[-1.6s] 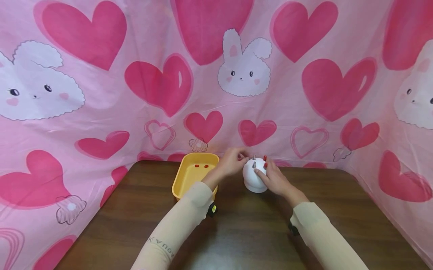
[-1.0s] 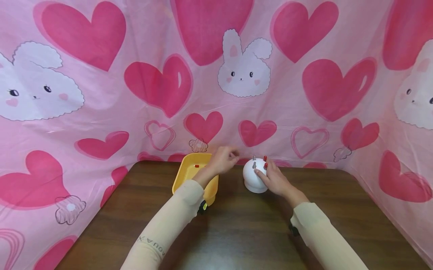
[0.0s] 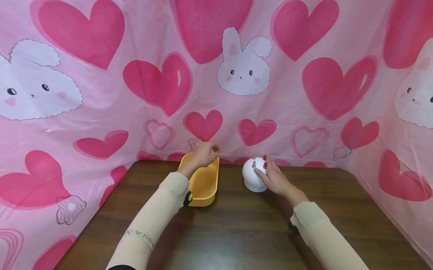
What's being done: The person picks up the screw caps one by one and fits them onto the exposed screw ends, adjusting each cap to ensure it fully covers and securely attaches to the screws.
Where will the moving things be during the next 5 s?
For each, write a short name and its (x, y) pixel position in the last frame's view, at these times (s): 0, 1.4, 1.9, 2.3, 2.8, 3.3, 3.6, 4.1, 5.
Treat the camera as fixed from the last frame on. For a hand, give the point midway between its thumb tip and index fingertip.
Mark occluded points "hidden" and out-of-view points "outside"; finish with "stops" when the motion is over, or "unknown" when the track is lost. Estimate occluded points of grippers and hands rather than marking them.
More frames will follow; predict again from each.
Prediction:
small red screw cap: (206, 166) (206, 166) (208, 168) (210, 170) (212, 171) (215, 178) (215, 178) (214, 183) (204, 190)
left hand: (219, 153) (208, 165) (209, 169) (210, 170) (213, 172) (213, 180) (213, 181) (212, 185) (205, 185)

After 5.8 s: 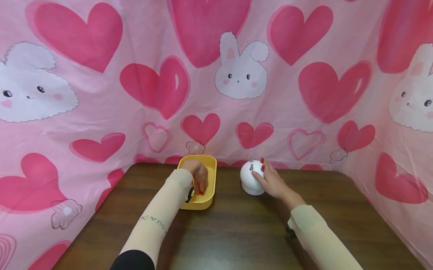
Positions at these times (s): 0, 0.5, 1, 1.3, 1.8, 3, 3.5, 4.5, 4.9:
left hand: (203, 192) (205, 191) (208, 197) (209, 198) (208, 200) (207, 203) stops

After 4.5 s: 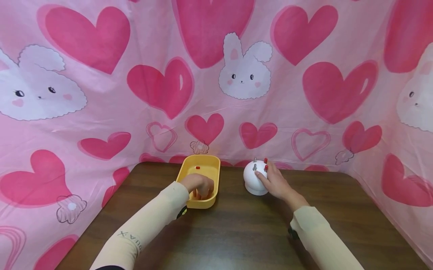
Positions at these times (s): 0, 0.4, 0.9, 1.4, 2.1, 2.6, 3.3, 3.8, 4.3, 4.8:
small red screw cap: hidden hidden (214, 183) (221, 170) (236, 158) (243, 154) (251, 153) (254, 153) (255, 157) (255, 158)
left hand: (204, 202) (207, 200) (214, 184) (222, 171) (236, 157) (244, 153) (251, 151) (254, 152) (257, 157) (257, 158)

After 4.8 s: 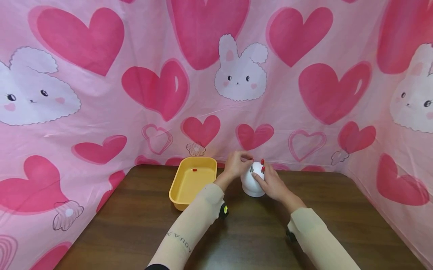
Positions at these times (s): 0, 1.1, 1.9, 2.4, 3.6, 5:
left hand: (253, 160) (241, 163) (215, 161) (207, 161) (198, 171) (194, 177)

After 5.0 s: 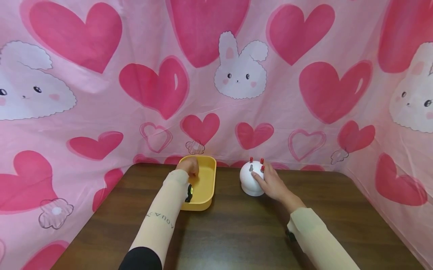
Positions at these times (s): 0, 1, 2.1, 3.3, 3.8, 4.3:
small red screw cap: hidden (200, 179) (217, 165) (242, 159) (250, 162) (250, 163)
left hand: (192, 175) (199, 180) (217, 166) (242, 157) (251, 161) (252, 162)

